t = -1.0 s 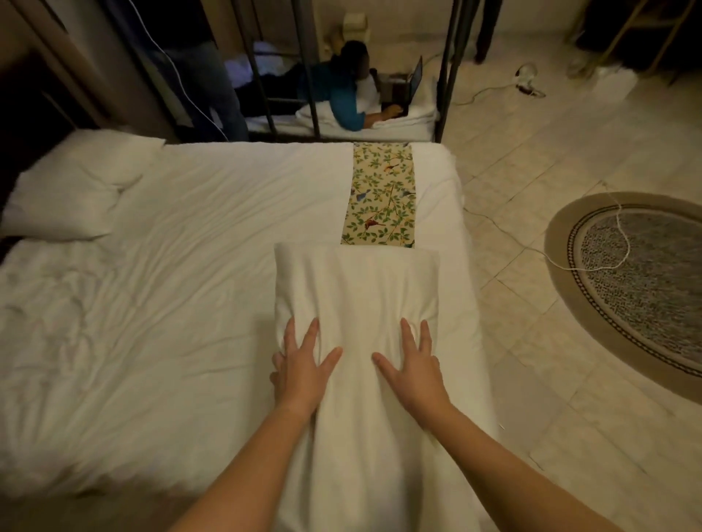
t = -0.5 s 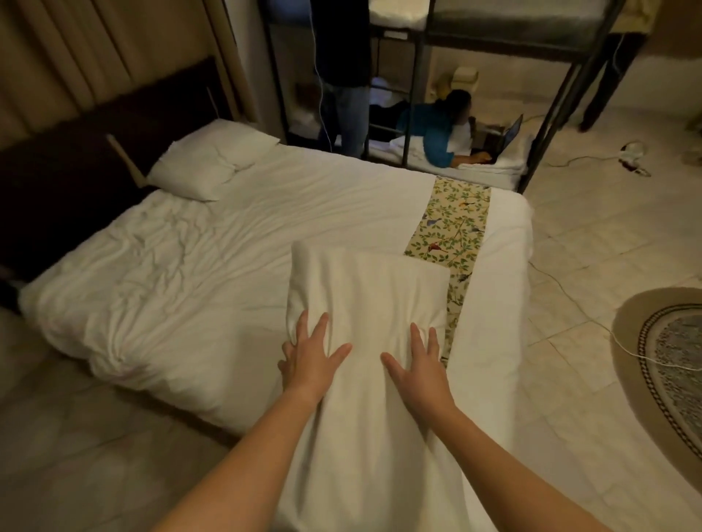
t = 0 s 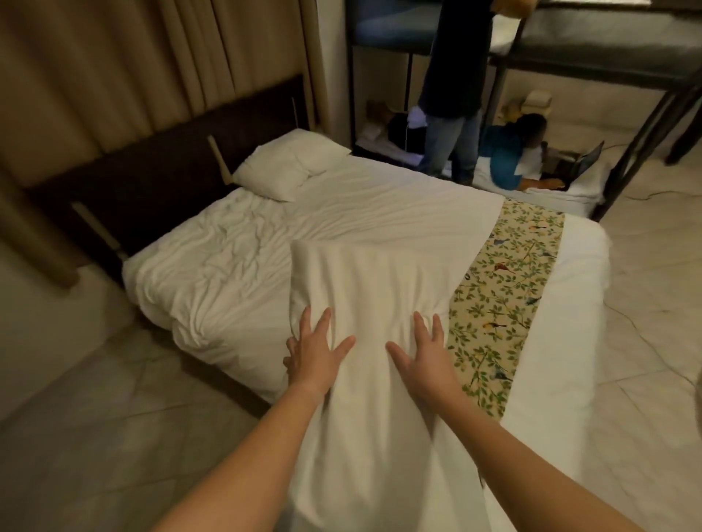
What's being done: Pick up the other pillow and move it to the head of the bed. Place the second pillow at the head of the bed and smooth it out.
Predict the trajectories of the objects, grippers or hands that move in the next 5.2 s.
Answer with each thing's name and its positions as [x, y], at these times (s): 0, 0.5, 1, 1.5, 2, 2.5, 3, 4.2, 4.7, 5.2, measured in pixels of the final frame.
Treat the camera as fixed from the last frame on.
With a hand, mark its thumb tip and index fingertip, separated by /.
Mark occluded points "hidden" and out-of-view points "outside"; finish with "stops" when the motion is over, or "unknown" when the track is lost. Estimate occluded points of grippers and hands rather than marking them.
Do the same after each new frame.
white pillow: [371, 378] [271, 372] [207, 356] [176, 319] [176, 287] [156, 255] [164, 229] [190, 220] [203, 229] [205, 233]
left hand: [353, 336]/[328, 308] [229, 333]/[206, 309] [150, 319]/[130, 302] [120, 284]/[98, 274] [122, 253]/[103, 247] [109, 220]/[101, 212] [123, 189]/[120, 184] [164, 182]/[170, 176] [178, 196]/[183, 190] [192, 196]/[198, 190]
right hand: [389, 342]/[418, 312] [263, 334]/[294, 301] [182, 313]/[214, 282] [155, 274]/[181, 250] [157, 239]/[176, 222] [135, 210]/[157, 200] [149, 184]/[172, 177] [175, 189]/[195, 187] [188, 202]/[205, 200] [195, 194]/[210, 191]

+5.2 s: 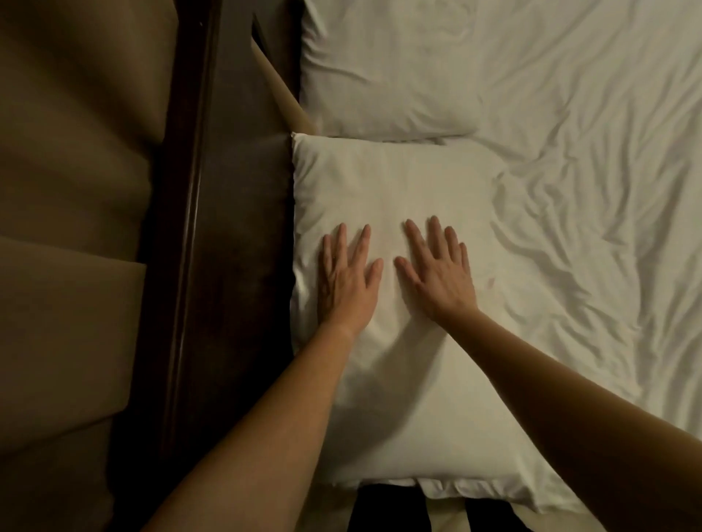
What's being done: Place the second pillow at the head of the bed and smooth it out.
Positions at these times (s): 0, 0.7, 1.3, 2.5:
left hand: [377, 262]/[362, 230] [377, 302]/[362, 266] [361, 374]/[350, 342] [391, 435]/[367, 392]
right hand: [401, 257]/[414, 221] [437, 310]/[451, 276] [487, 369]/[496, 336] [480, 417]/[492, 369]

